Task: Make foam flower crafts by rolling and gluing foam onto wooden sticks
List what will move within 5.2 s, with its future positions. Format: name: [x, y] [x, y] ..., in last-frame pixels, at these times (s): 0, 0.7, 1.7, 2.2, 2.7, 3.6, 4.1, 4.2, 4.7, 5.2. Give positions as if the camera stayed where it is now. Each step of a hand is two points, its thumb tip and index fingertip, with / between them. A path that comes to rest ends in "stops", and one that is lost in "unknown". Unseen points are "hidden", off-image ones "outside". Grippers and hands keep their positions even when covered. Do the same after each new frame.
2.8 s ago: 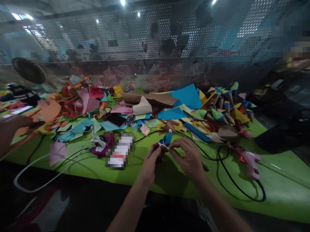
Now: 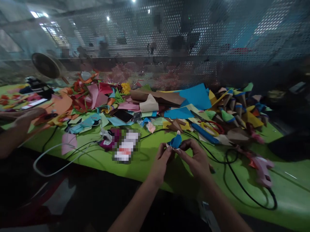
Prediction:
brown foam cone with blue tip: [175, 144] [174, 144] [163, 140] [172, 143] [174, 144] [170, 142] [176, 143] [176, 143] [171, 141] [166, 139]
left hand: [171, 146]/[171, 148] [170, 146]/[171, 147] [162, 139]/[168, 143] [167, 142]/[175, 151] [168, 143]/[176, 147] [168, 140]/[176, 147] [173, 144]/[178, 150] [174, 144]/[179, 150] [169, 141]/[174, 143] [165, 140]/[169, 142]
right hand: [176, 148]/[181, 150] [176, 148]/[180, 150] [181, 147]/[181, 148] [176, 147]/[183, 146] [176, 146]/[183, 146] [183, 147]/[178, 141] [180, 147]/[181, 148] [181, 147]/[182, 149] [179, 151]/[174, 144] [178, 151]/[170, 141]

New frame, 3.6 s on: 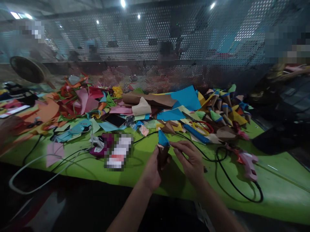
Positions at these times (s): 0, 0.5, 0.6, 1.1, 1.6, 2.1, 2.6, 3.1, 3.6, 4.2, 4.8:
brown foam cone with blue tip: [163, 144] [168, 145] [169, 145] [164, 144] [159, 142] [159, 138] [166, 145] [147, 142] [149, 140] [156, 133] hidden
small clear bag of pale pink decorations: [144, 131] [144, 131] [144, 131] [144, 131] [144, 131] [144, 131] [144, 131] [143, 129] [149, 127] [167, 128] [169, 130]
left hand: [161, 143]/[168, 149] [166, 146]/[171, 152] [166, 146]/[172, 152] [161, 144]/[167, 146] [158, 143]/[162, 144] [157, 145]/[159, 146] [159, 147]/[158, 150] [146, 129]/[140, 130] [148, 128]/[148, 128] [164, 130]/[164, 130] [164, 133]/[165, 132]
right hand: [175, 149]/[170, 144] [173, 150]/[174, 150] [174, 150]/[174, 151] [172, 153]/[166, 147] [171, 154]/[162, 144] [173, 152]/[167, 146] [178, 148]/[183, 153] [179, 147]/[180, 142] [177, 146]/[176, 142] [169, 129]/[170, 128] [170, 131]/[173, 131]

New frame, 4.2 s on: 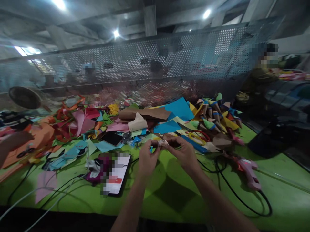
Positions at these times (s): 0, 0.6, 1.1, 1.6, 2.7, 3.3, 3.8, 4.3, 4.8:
brown foam cone with blue tip: [153, 150] hidden hidden hidden [147, 155] hidden hidden hidden [148, 154]
small clear bag of pale pink decorations: [162, 144] [165, 146] [165, 146] [167, 146] [143, 139] [142, 147] stops
left hand: [160, 146]/[161, 146] [161, 149]/[162, 147] [163, 148]/[163, 149] [163, 149]/[162, 149] [142, 141]/[142, 140] [167, 141]/[164, 140] [158, 138]/[157, 141] [160, 140]/[160, 142] [166, 145]/[164, 148]
right hand: [165, 144]/[166, 143] [166, 146]/[169, 146] [169, 146]/[170, 148] [171, 143]/[173, 146] [176, 141]/[174, 140] [178, 138]/[166, 143] [180, 137]/[166, 141] [169, 147]/[169, 142] [168, 149]/[168, 149]

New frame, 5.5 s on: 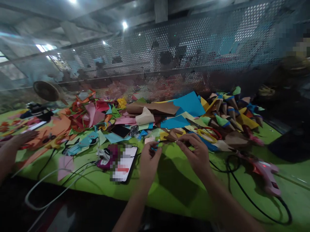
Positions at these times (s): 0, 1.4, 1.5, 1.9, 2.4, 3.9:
brown foam cone with blue tip: [154, 150] [164, 144] [163, 143] [162, 144] [159, 143] [165, 143]
left hand: [160, 147]/[158, 144] [167, 150]/[162, 144] [167, 151]/[163, 145] [164, 151]/[157, 143] [161, 151]/[157, 139] [165, 149]/[165, 146]
right hand: [179, 141]/[178, 142] [172, 145]/[173, 145] [173, 145]/[174, 145] [173, 145]/[174, 145] [173, 144]/[175, 144] [169, 148]/[167, 147]

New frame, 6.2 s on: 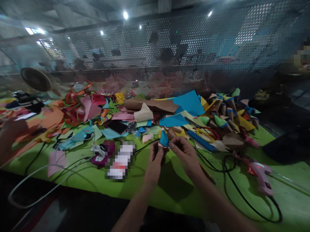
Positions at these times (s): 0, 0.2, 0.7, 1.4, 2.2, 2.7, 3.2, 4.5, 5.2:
brown foam cone with blue tip: [164, 141] [164, 142] [164, 141] [164, 142] [164, 142] [156, 140] stops
left hand: [163, 145]/[163, 143] [163, 146]/[164, 145] [163, 145]/[165, 146] [162, 146]/[162, 143] [163, 146]/[164, 144] [154, 144]/[155, 142] [153, 144]/[155, 142] [154, 144]/[155, 141] [155, 144]/[153, 137]
right hand: [170, 144]/[172, 145] [169, 145]/[173, 144] [168, 145]/[173, 144] [167, 146]/[172, 145] [166, 146]/[172, 145] [166, 155]/[164, 155] [160, 160]/[159, 157] stops

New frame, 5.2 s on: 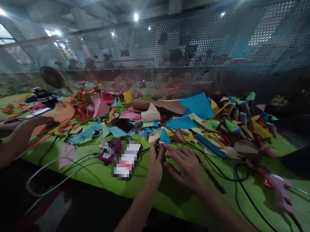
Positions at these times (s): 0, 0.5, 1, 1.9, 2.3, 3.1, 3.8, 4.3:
left hand: [163, 145]/[160, 138] [165, 147]/[160, 140] [163, 148]/[160, 141] [165, 149]/[158, 140] [166, 150]/[158, 139] [164, 151]/[158, 140] [169, 157]/[160, 141] [167, 153]/[158, 140]
right hand: [167, 162]/[166, 159] [167, 160]/[165, 156] [168, 160]/[165, 152] [168, 160]/[164, 153] [169, 160]/[166, 153] [170, 159]/[164, 148] [169, 159]/[165, 151] [168, 160]/[165, 152]

